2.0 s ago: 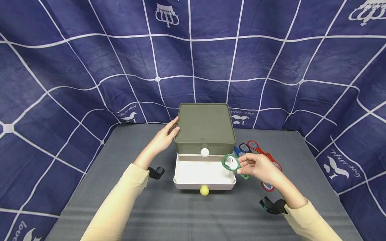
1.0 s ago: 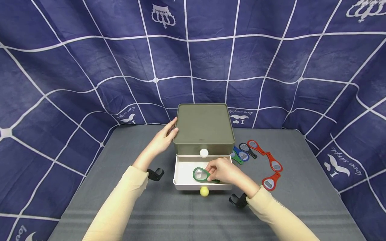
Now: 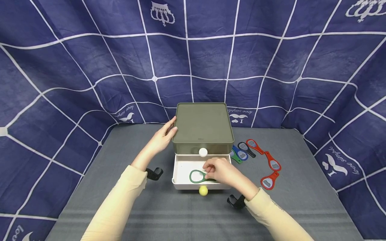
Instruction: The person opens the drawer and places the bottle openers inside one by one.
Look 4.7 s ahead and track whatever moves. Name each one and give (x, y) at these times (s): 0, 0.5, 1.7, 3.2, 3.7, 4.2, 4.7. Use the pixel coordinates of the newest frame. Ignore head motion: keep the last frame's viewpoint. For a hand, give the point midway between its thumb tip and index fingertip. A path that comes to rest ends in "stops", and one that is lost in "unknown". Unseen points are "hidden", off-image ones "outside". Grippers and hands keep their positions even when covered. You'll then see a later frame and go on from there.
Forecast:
red bottle opener: (270, 180) (270, 180) (269, 180) (257, 171) (245, 166) (223, 169) (213, 170)
right hand: (203, 175) (235, 160) (272, 183) (256, 172) (243, 164) (221, 168) (212, 169)

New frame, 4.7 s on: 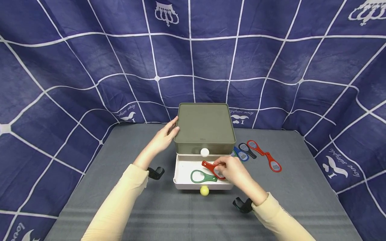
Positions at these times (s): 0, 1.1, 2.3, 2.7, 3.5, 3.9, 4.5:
right hand: (213, 169) (212, 167) (264, 155) (275, 160) (276, 165) stops

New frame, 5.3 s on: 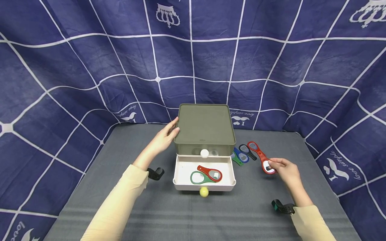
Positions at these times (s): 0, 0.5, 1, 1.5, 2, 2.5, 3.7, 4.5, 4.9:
red bottle opener: (267, 163) (253, 166) (230, 171) (209, 175) (205, 179) (205, 180) (209, 177) stops
right hand: (269, 162) (254, 163) (230, 167) (207, 173) (205, 178) (208, 175) (203, 211) (202, 199) (201, 195)

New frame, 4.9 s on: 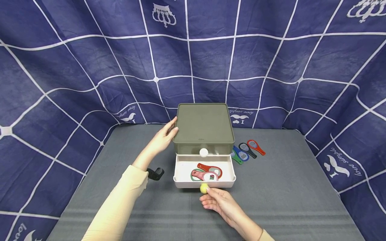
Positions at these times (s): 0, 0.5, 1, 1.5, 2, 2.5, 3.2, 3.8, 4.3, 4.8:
white drawer with yellow knob: (204, 171) (204, 166) (204, 161) stops
yellow drawer with olive knob: hidden hidden (198, 169) (198, 169) (198, 169) (198, 169) (203, 168) (203, 171) (203, 178) (203, 184)
right hand: (200, 194) (200, 183) (200, 170) (200, 167) (201, 169) (201, 178) (199, 175) (199, 179) (199, 195) (198, 208)

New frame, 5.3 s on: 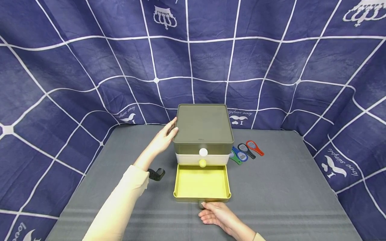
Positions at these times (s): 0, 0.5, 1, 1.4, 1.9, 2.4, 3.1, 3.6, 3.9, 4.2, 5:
blue bottle opener: (240, 155) (240, 155) (240, 155) (240, 155) (239, 154) (239, 154) (241, 158) (244, 161) (242, 170) (234, 176) (203, 186)
right hand: (198, 212) (219, 218) (241, 172) (243, 157) (243, 158) (242, 158) (246, 159) (248, 162) (246, 170) (238, 175) (204, 186)

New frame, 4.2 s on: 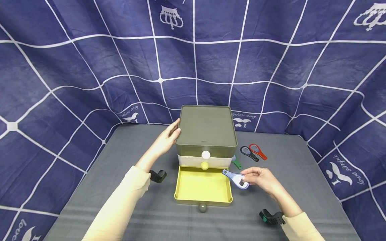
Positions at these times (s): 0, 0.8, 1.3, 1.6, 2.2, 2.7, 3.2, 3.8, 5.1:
blue bottle opener: (237, 179) (205, 189) (199, 192) stops
green bottle opener: (236, 162) (236, 162) (236, 162) (236, 162) (236, 162) (236, 162) (236, 162) (236, 163) (243, 167)
right hand: (240, 179) (206, 188) (200, 192) (202, 190) (224, 177) (239, 164) (239, 162) (236, 165) (247, 176)

